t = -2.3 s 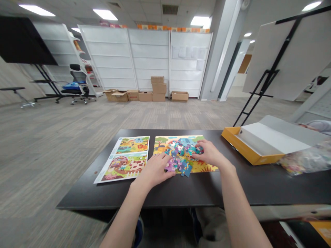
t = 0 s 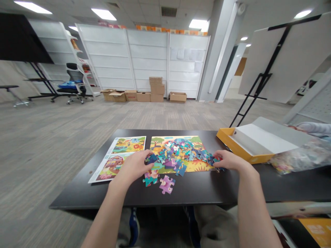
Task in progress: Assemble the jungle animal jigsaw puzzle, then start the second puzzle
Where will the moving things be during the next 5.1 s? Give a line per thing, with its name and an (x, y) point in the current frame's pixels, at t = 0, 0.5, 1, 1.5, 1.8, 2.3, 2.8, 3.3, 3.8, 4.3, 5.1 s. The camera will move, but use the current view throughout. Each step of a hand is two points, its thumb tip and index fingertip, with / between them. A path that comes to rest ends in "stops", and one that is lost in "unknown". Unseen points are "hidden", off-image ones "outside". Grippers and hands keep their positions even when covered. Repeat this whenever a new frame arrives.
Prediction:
dark blue corner puzzle piece: (180, 169) (180, 169) (180, 173) (193, 183) stops
purple edge puzzle piece: (170, 164) (170, 164) (171, 164) (171, 164) (171, 164) (171, 165) (176, 175) (179, 177) stops
red and teal puzzle piece: (218, 160) (224, 163) stops
left hand: (153, 163)/(153, 156) (152, 164)/(152, 157) (177, 182)/(179, 170) (187, 179)/(185, 172) (170, 170)/(171, 164) (171, 171)/(172, 163) (181, 180)/(179, 171) (166, 159)/(164, 153) (167, 160)/(164, 154) (157, 153)/(154, 150) (157, 152)/(157, 148)
right hand: (215, 165)/(213, 159) (223, 164)/(221, 160) (214, 148)/(213, 146) (202, 155)/(202, 147) (205, 149)/(209, 142) (185, 159)/(184, 154) (194, 162)/(191, 156) (199, 160)/(197, 153) (177, 164)/(176, 158) (179, 167)/(175, 160) (183, 164)/(178, 159)

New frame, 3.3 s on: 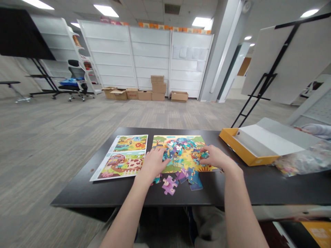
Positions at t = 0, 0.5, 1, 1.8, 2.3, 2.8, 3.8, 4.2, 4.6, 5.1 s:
left hand: (168, 159)/(166, 152) (169, 159)/(166, 153) (159, 152)/(156, 149) (159, 151)/(159, 147) (167, 154)/(168, 148) (171, 158)/(170, 152) (172, 173)/(170, 171) stops
right hand: (201, 160)/(200, 153) (180, 164)/(178, 158) (181, 167)/(177, 159) (186, 164)/(180, 158) (185, 156)/(182, 153) (178, 152)/(179, 147) (173, 146)/(175, 143) (175, 148)/(175, 145) (178, 144)/(179, 142) (181, 140)/(184, 139)

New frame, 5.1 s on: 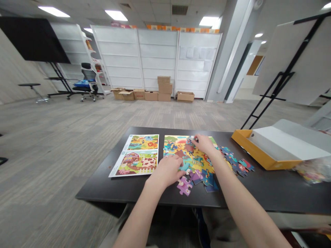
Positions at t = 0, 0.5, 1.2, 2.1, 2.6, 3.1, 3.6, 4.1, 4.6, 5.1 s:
right hand: (193, 140)/(195, 139) (196, 139)/(196, 138) (186, 149)/(185, 147) (190, 150)/(189, 149) (195, 141)/(196, 138) (193, 141)/(197, 140) (197, 138)/(202, 138) (206, 138)/(209, 138) (194, 141)/(197, 141) (216, 135)/(218, 137)

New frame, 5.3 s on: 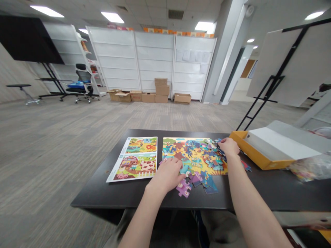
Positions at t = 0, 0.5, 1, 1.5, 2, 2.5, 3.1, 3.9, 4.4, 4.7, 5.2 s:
left hand: (184, 175)/(182, 171) (185, 174)/(182, 170) (185, 174)/(182, 170) (185, 174)/(182, 170) (185, 174)/(182, 170) (185, 174)/(182, 170) (184, 174)/(182, 170) (184, 174)/(182, 170) (184, 173)/(182, 170) (182, 155)/(180, 149) (150, 151)/(148, 150)
right hand: (219, 142)/(220, 142) (199, 145)/(198, 143) (195, 144)/(194, 141) (193, 143)/(192, 142) (194, 146)/(193, 142) (198, 141)/(195, 141) (200, 150)/(200, 147) (198, 151)/(197, 145) (197, 145)/(197, 140) (191, 151)/(189, 145) (197, 146)/(196, 143)

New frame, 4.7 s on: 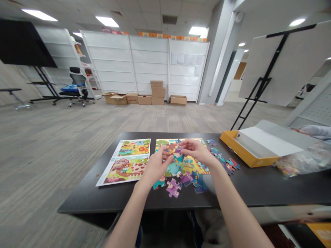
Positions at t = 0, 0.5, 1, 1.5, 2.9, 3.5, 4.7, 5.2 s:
left hand: (172, 157)/(171, 150) (142, 154)/(141, 152) (165, 153)/(163, 149) (145, 153)/(141, 148) (197, 185)/(196, 174) (141, 149)/(138, 145) (187, 167)/(184, 154) (139, 151)/(133, 149)
right hand: (180, 151)/(179, 146) (187, 147)/(187, 144) (200, 145)/(199, 145) (203, 152)/(203, 151) (217, 173)/(214, 167) (228, 170)/(224, 167) (185, 158)/(187, 157) (186, 154)/(186, 153)

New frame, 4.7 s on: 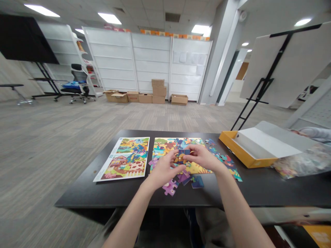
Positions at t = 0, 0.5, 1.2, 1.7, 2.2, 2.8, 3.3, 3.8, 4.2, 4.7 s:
blue and teal patterned puzzle piece: hidden hidden (208, 165) (208, 165) (208, 165) (207, 163) (212, 177) (213, 180) stops
left hand: (184, 165)/(181, 153) (136, 149)/(131, 146) (136, 165)/(136, 165) (142, 155)/(141, 153) (143, 156)/(140, 150) (157, 156)/(156, 148) (166, 161)/(167, 157) (175, 164)/(176, 160) stops
right hand: (182, 157)/(185, 156) (183, 153)/(184, 152) (193, 151)/(194, 150) (195, 152)/(195, 152) (200, 151)/(200, 152) (207, 172)/(206, 162) (206, 167)/(211, 166) (208, 168)/(209, 163) (198, 153)/(200, 148) (197, 153)/(198, 152)

